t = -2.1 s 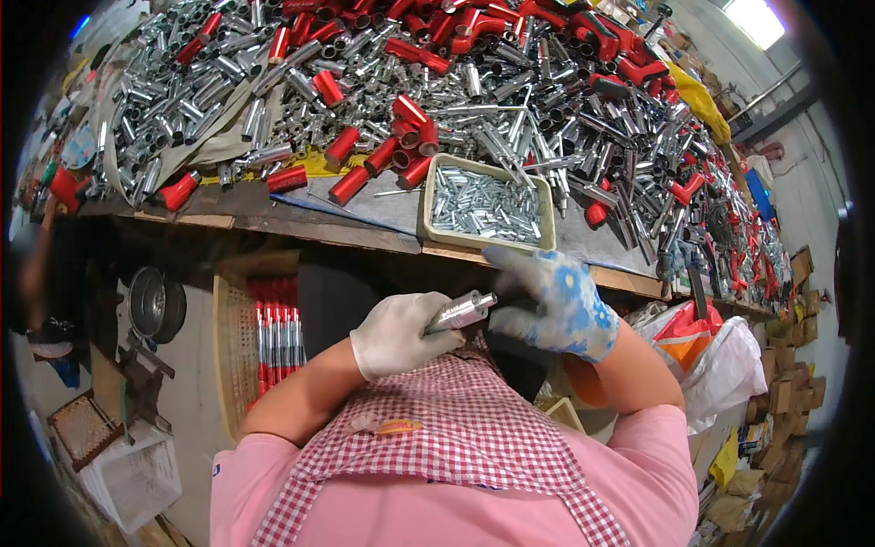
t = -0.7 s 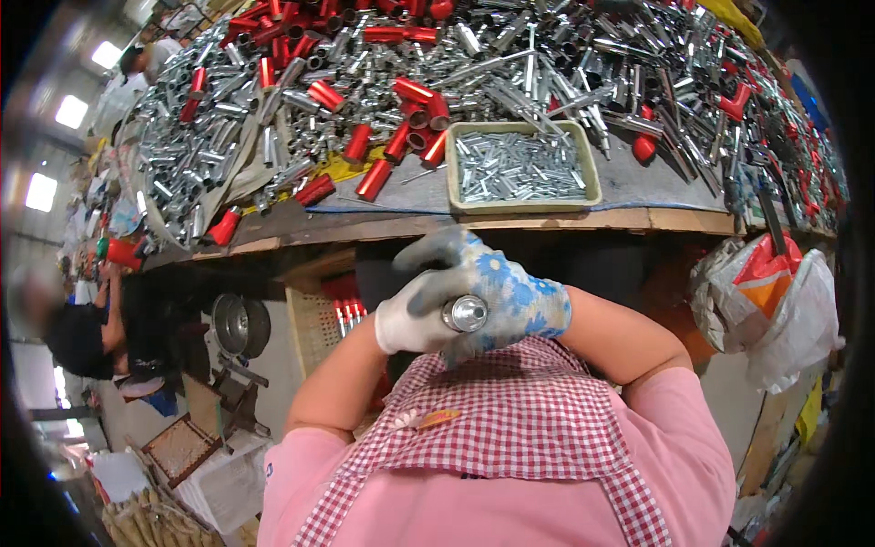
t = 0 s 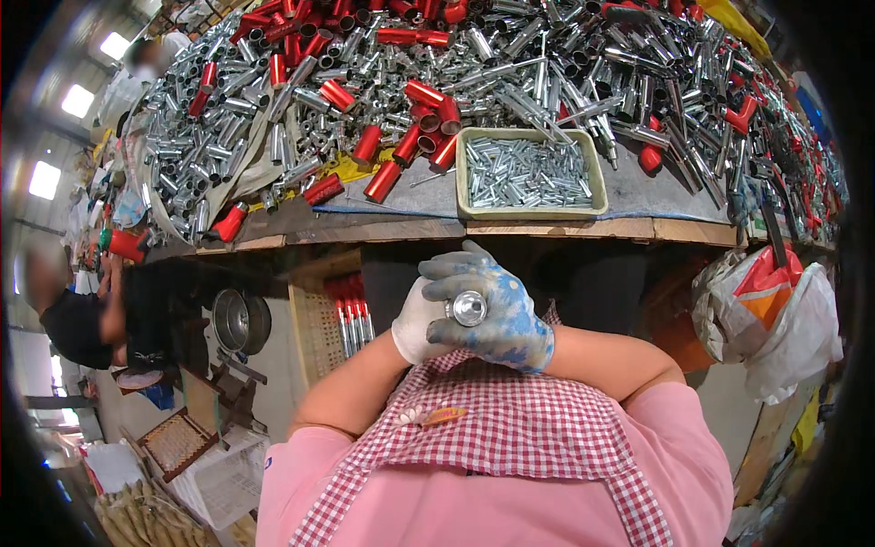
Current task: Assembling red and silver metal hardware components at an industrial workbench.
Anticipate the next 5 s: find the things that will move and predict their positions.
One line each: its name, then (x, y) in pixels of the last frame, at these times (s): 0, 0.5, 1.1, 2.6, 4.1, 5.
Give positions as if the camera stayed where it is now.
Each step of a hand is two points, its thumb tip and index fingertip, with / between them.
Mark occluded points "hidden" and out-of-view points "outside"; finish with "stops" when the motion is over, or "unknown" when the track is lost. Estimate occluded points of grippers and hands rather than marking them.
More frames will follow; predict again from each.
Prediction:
assembled red-handled silver tool: (468, 309) (478, 342) (469, 308) (542, 286) hidden (381, 319)
left hand: (486, 325)/(500, 281) (481, 317)/(492, 281) (497, 332)/(509, 292) (511, 291)/(529, 289) (529, 305)/(518, 302) (270, 289)/(289, 308)
right hand: (434, 345)/(430, 299) (475, 375)/(443, 364) (450, 345)/(432, 283) (569, 310)/(556, 297) (502, 305)/(501, 305) (478, 306)/(449, 325)

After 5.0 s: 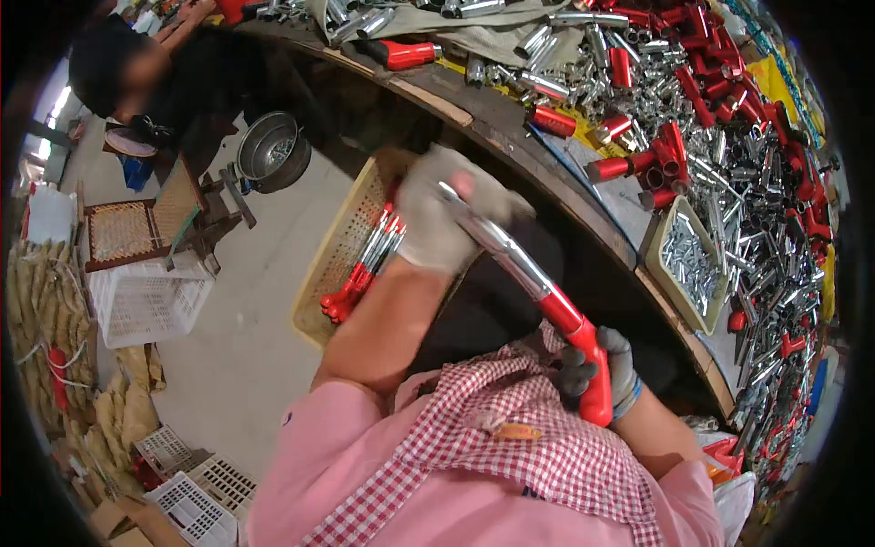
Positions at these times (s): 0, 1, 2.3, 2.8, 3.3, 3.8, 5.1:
assembled red-handled silver tool: (536, 284) (418, 251) hidden hidden hidden hidden hidden
slim silver inner barrel: hidden hidden hidden hidden (742, 333) (680, 325) (707, 342)
left hand: (446, 159)/(453, 197) (414, 293)/(404, 295) (443, 214)/(440, 208) (646, 153)/(642, 139) (590, 34)/(551, 9) (689, 312)/(683, 291) (682, 280)/(685, 263)
right hand: (603, 331)/(561, 327) (540, 299)/(515, 301) (747, 288)/(732, 288) (758, 253)/(751, 255) (752, 328)/(734, 319) (662, 346)/(686, 303) (704, 365)/(713, 345)

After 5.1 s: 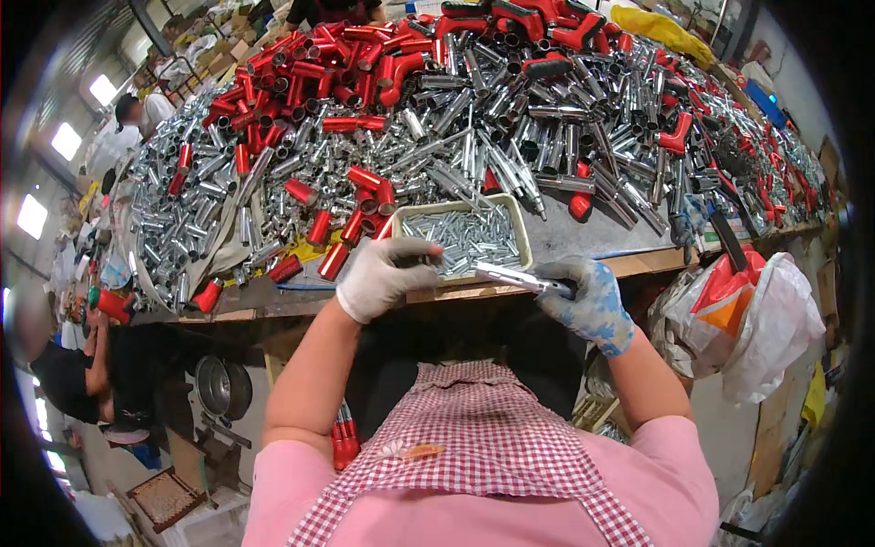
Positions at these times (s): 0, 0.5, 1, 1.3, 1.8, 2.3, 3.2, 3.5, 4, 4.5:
slim silver inner barrel: (525, 280) (578, 264) (600, 274) (542, 301) (487, 336) (496, 292) (475, 342) hidden hidden hidden
silver outer tube: (566, 183) (566, 183) (553, 158) (469, 291) (470, 337) (493, 295) (467, 350) stops
left hand: (432, 277)/(434, 257) (556, 213)/(548, 180) (542, 182)/(542, 149) (449, 312)/(461, 273) (455, 350)/(459, 328) (420, 229)/(414, 208) (451, 341)/(441, 331) (454, 363)/(444, 361) (454, 368)/(447, 357) (447, 360)/(442, 355)
right hand: (543, 300)/(539, 273) (578, 292)/(582, 266) (606, 296)/(611, 273) (563, 322)/(565, 294) (479, 362)/(475, 330) (506, 322)/(507, 296) (473, 369)/(476, 336) (475, 362)/(477, 331) (469, 367)/(475, 341) (460, 364)/(468, 341)

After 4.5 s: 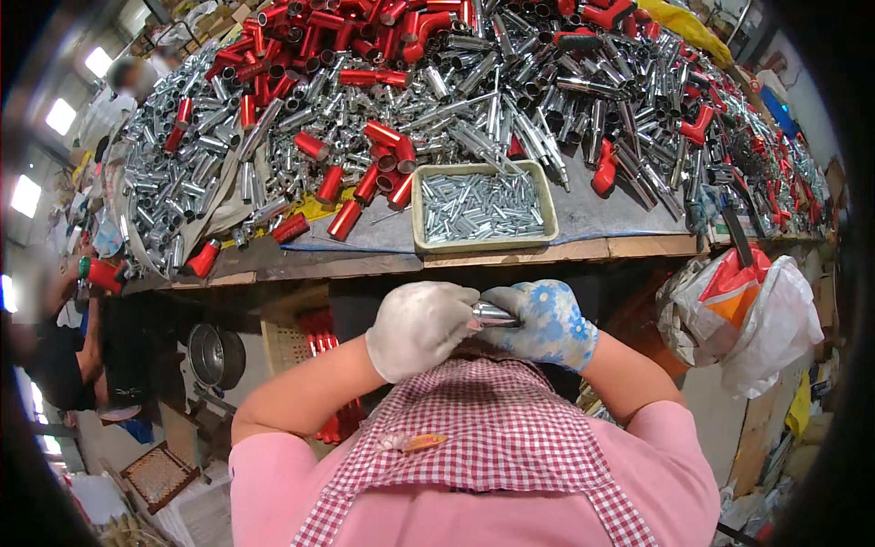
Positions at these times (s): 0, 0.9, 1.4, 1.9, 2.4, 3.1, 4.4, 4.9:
silver outer tube: (492, 316) (516, 277) (514, 268) (507, 271) (483, 303) (505, 305) (440, 343) (432, 285)
red cylindrical sleeve: (288, 228) (288, 228) (288, 228) (288, 228) (288, 228) (288, 228) (288, 228) (306, 228)
left hand: (473, 326)/(467, 320) (503, 307)/(497, 298) (517, 310)/(507, 305) (505, 287)/(491, 291) (487, 309)/(484, 259) (511, 283)/(505, 261) (420, 355)/(423, 334) (312, 241)/(297, 221)
right hand: (485, 331)/(493, 306) (546, 285)/(501, 311) (546, 287)/(510, 318) (514, 300)/(497, 291) (518, 316)/(479, 337) (524, 324)/(482, 333) (478, 359)/(449, 344) (465, 324)/(445, 295)

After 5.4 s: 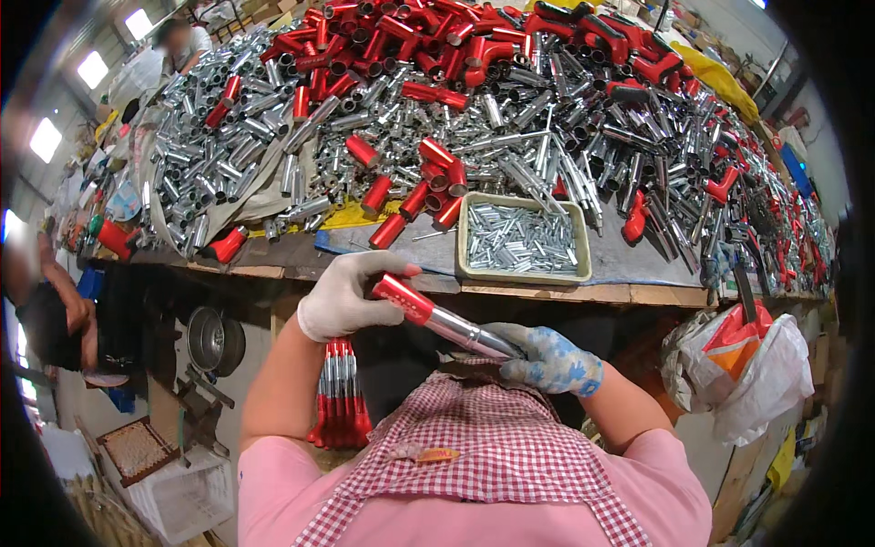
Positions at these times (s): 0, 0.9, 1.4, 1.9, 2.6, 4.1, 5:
silver outer tube: (472, 336) (451, 362) (451, 359) (449, 340) (488, 342) hidden hidden
red cylindrical sleeve: (403, 299) (464, 298) (463, 298) (455, 291) (515, 327) (518, 338) (492, 336)
red pistol-grip handle: (634, 219) (634, 219) (634, 219) (634, 219) (634, 219) (652, 202) (636, 202)
metal coil spring: hidden hidden hidden hidden (556, 306) (551, 317) (523, 311)
left hand: (401, 318)/(411, 278) (462, 320)/(473, 327) (460, 322)/(470, 326) (471, 322)/(464, 322) (522, 352)/(508, 330) (522, 368)/(505, 349) (501, 361)/(481, 347)
right hand: (502, 374)/(476, 333) (490, 189)/(476, 181) (482, 190)/(473, 182) (511, 142)/(499, 122) (555, 321)/(545, 297) (650, 226)/(672, 202) (621, 213)/(624, 204)

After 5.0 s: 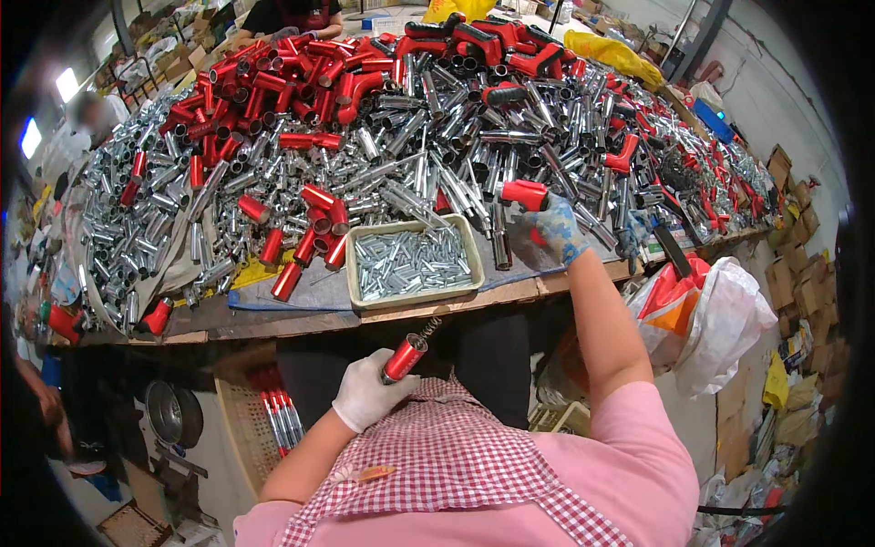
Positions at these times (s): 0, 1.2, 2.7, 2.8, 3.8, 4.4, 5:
silver outer tube: hidden hidden hidden hidden hidden (233, 292) (325, 360)
red cylindrical sleeve: (405, 358) (399, 350) (393, 352) (397, 376) (372, 364) (269, 346) (321, 402)
red pistol-grip handle: (528, 197) (520, 319) (466, 325) (458, 342) (421, 357) (305, 393) (303, 426)
left hand: (418, 381)/(398, 370) (388, 365)/(378, 347) (363, 379)/(363, 367) (379, 404)/(373, 391) (358, 375)/(352, 367) (232, 307)/(236, 283) (331, 359)/(343, 344)
right hand: (517, 212)/(521, 201) (522, 331)/(507, 293) (442, 361)/(422, 331) (450, 363)/(424, 344) (428, 367)/(398, 352) (343, 409)/(304, 355) (339, 203)/(339, 198)

